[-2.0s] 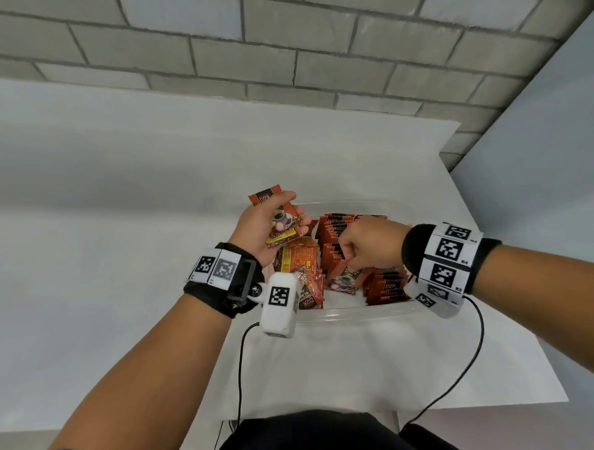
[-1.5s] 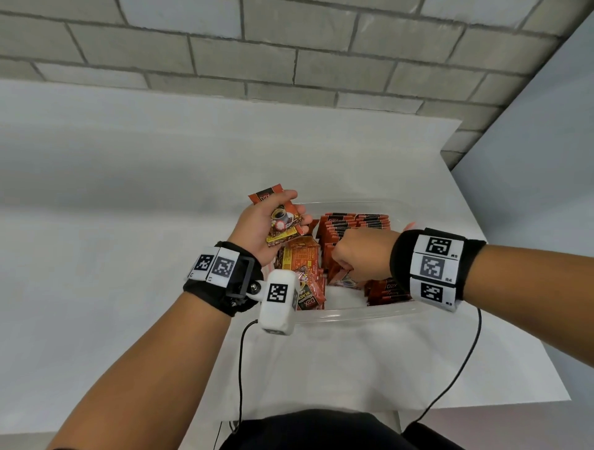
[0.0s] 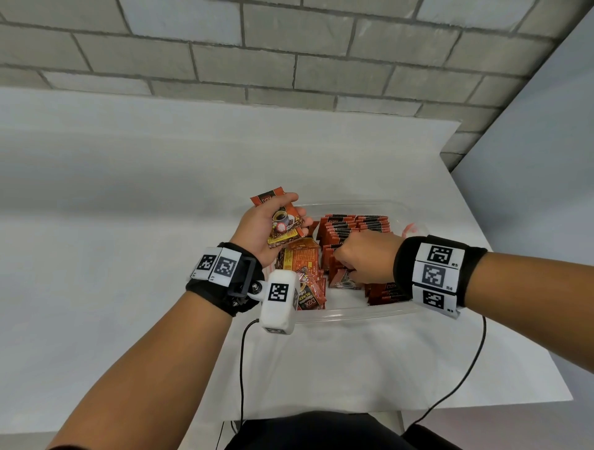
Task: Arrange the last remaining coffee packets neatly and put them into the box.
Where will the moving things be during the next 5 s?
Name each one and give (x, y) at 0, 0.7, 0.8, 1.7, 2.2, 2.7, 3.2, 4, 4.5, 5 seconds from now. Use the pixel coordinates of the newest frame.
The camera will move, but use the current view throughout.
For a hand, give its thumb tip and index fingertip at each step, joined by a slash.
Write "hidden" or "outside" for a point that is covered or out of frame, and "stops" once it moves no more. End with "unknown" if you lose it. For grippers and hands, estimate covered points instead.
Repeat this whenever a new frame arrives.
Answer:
orange-red coffee packet: (279, 214) (318, 215) (323, 216) (354, 230) (346, 278) (346, 284) (346, 282) (353, 281) stops
orange-red coffee packet: (285, 238) (299, 241) (305, 242) (312, 241) (297, 232) (297, 231) (299, 232) (309, 233) (356, 206) (357, 221)
left hand: (296, 197)/(301, 199) (323, 216)/(326, 209) (329, 216)/(330, 207) (335, 201)/(339, 210) (310, 200)/(313, 200) (311, 200)/(315, 200) (312, 200)/(316, 201) (313, 221)/(313, 214) (329, 193)/(327, 213) (350, 208)/(360, 197)
right hand: (351, 263)/(358, 266) (341, 200)/(341, 193) (338, 208)/(340, 198) (363, 213)/(361, 209) (356, 272)/(360, 272) (358, 279)/(361, 280) (357, 281)/(362, 277) (350, 258)/(358, 250) (366, 206)/(372, 209) (367, 206)/(368, 176)

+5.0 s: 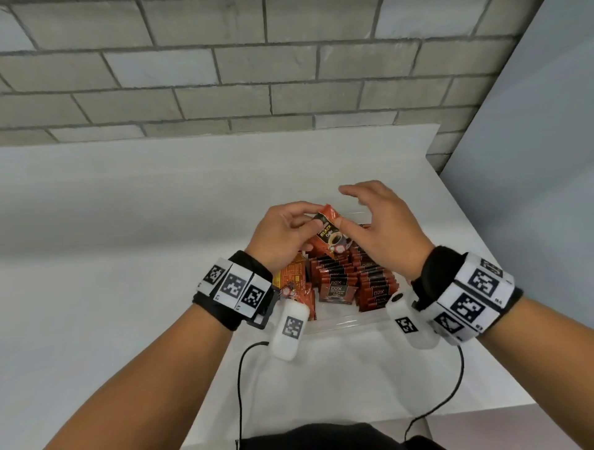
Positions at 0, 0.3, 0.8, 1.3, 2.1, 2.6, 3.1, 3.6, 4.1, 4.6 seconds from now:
orange-red coffee packet: (329, 233) (342, 252) (342, 297) (329, 292) (338, 292) (338, 293) (337, 292) (335, 295) stops
left hand: (322, 221)/(329, 210) (322, 213)/(318, 220) (311, 234)/(311, 247) (311, 239)/(314, 253) (316, 243)/(316, 256) (316, 246)/(315, 262) (314, 247)/(319, 267) (317, 237)/(313, 261) (315, 243)/(320, 257) (315, 232)/(313, 250)
right hand: (335, 217)/(335, 189) (350, 238)/(343, 228) (339, 280)/(342, 283) (340, 286)/(342, 285) (349, 288)/(358, 284) (347, 284)/(348, 279) (338, 272)/(335, 250) (332, 295)/(330, 257) (331, 286)/(332, 256) (324, 277)/(328, 246)

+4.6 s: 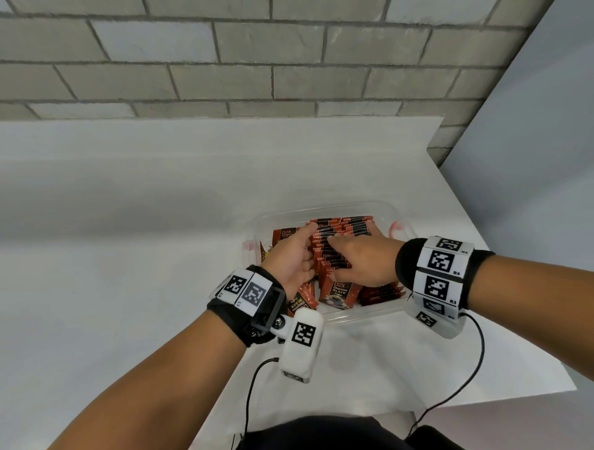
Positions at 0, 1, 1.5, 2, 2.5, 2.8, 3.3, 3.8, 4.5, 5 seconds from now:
bunch of orange coffee packets: (303, 297) (303, 297) (268, 279) (266, 279) (268, 285) (269, 286) (282, 230) (342, 226) (375, 219) (398, 234)
left hand: (320, 224)/(315, 242) (237, 235)/(237, 232) (252, 253)/(246, 242) (252, 252)/(247, 243) (252, 253)/(248, 243) (252, 253)/(248, 243) (225, 221)/(222, 215) (349, 213)/(355, 217) (338, 205)/(345, 201) (369, 257)/(360, 224)
right hand: (328, 271)/(331, 239) (285, 274)/(283, 249) (281, 291)/(300, 279) (284, 295)/(274, 253) (285, 301)/(274, 275) (287, 306)/(277, 281) (299, 240)/(296, 224) (330, 232)/(316, 211) (358, 211)/(351, 208) (386, 205)/(381, 195)

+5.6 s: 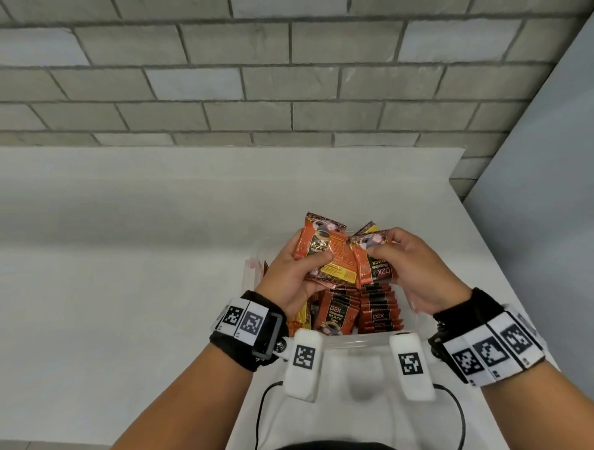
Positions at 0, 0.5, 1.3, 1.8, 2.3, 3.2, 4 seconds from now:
bunch of orange coffee packets: (342, 253) (326, 251) (331, 254) (332, 255) (337, 227) (319, 247) (309, 239)
left hand: (332, 256)/(329, 232) (315, 242)/(316, 226) (321, 263)/(319, 229) (313, 248)/(319, 238) (309, 217)/(336, 221) (336, 239)/(344, 236) (316, 236)/(326, 211)
right hand: (364, 246)/(366, 246) (345, 253)/(340, 250) (352, 248)/(349, 234) (350, 250)/(344, 237) (342, 228)/(336, 216) (313, 278)/(306, 194) (314, 245)/(331, 198)

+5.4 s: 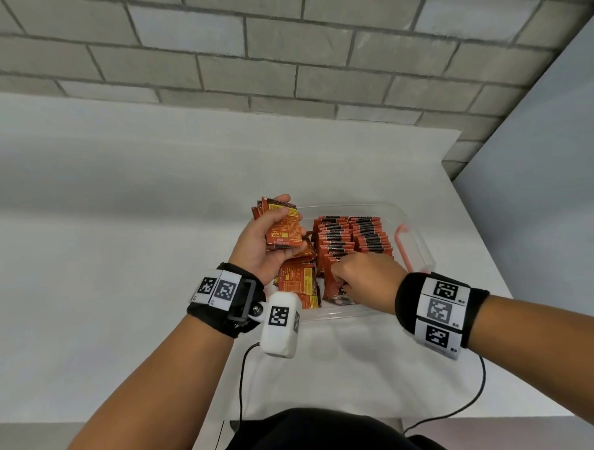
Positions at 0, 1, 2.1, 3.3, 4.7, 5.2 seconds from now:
bunch of orange coffee packets: (280, 225) (320, 232) (295, 226) (297, 226) (309, 204) (297, 215)
orange-red coffee packet: (340, 287) (351, 293) (351, 293) hidden hidden hidden
orange-red coffee packet: (283, 225) (337, 243) (351, 270) (342, 295) (347, 283) (347, 283)
orange-red coffee packet: hidden hidden (298, 228) (300, 227) (343, 204) (354, 225)
left hand: (287, 211)/(292, 199) (336, 231)/(340, 206) (310, 213)/(311, 204) (305, 218)/(314, 206) (341, 213)/(342, 190) (315, 202)/(315, 194)
right hand: (347, 276)/(339, 281) (342, 233)/(342, 213) (359, 260)/(354, 263) (351, 297)/(358, 285) (358, 211)/(359, 198) (365, 218)/(358, 213)

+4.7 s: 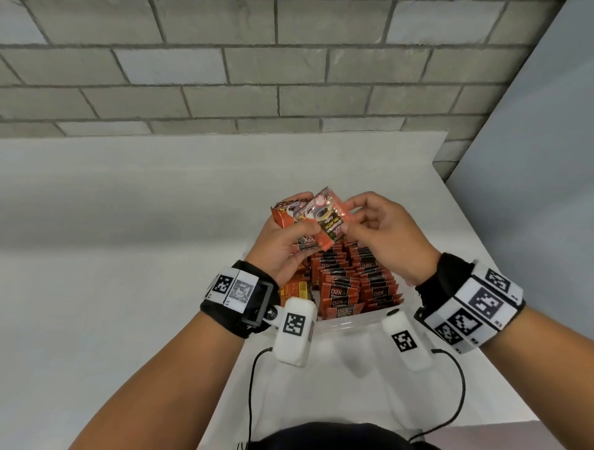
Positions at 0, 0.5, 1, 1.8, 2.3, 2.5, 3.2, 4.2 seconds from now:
bunch of orange coffee packets: (292, 221) (282, 232) (261, 234) (296, 245) (305, 255) (297, 242) (279, 247) (292, 251)
orange-red coffee packet: (324, 218) (337, 238) (334, 307) (339, 296) (339, 296) (339, 296) hidden hidden
orange-red coffee packet: hidden (284, 235) (263, 236) (304, 247) (333, 258) (324, 230) (347, 292) (340, 308)
left hand: (324, 227)/(324, 205) (297, 219)/(298, 210) (266, 217)/(270, 214) (310, 241)/(312, 224) (331, 253)/(328, 229) (319, 238)/(313, 213) (287, 225)/(290, 220) (294, 239)/(305, 226)
right hand: (340, 223)/(339, 211) (348, 230)/(340, 225) (339, 300)/(328, 297) (330, 244)/(327, 231) (333, 236)/(324, 207) (336, 236)/(340, 229) (352, 274)/(355, 283) (334, 281)/(337, 283)

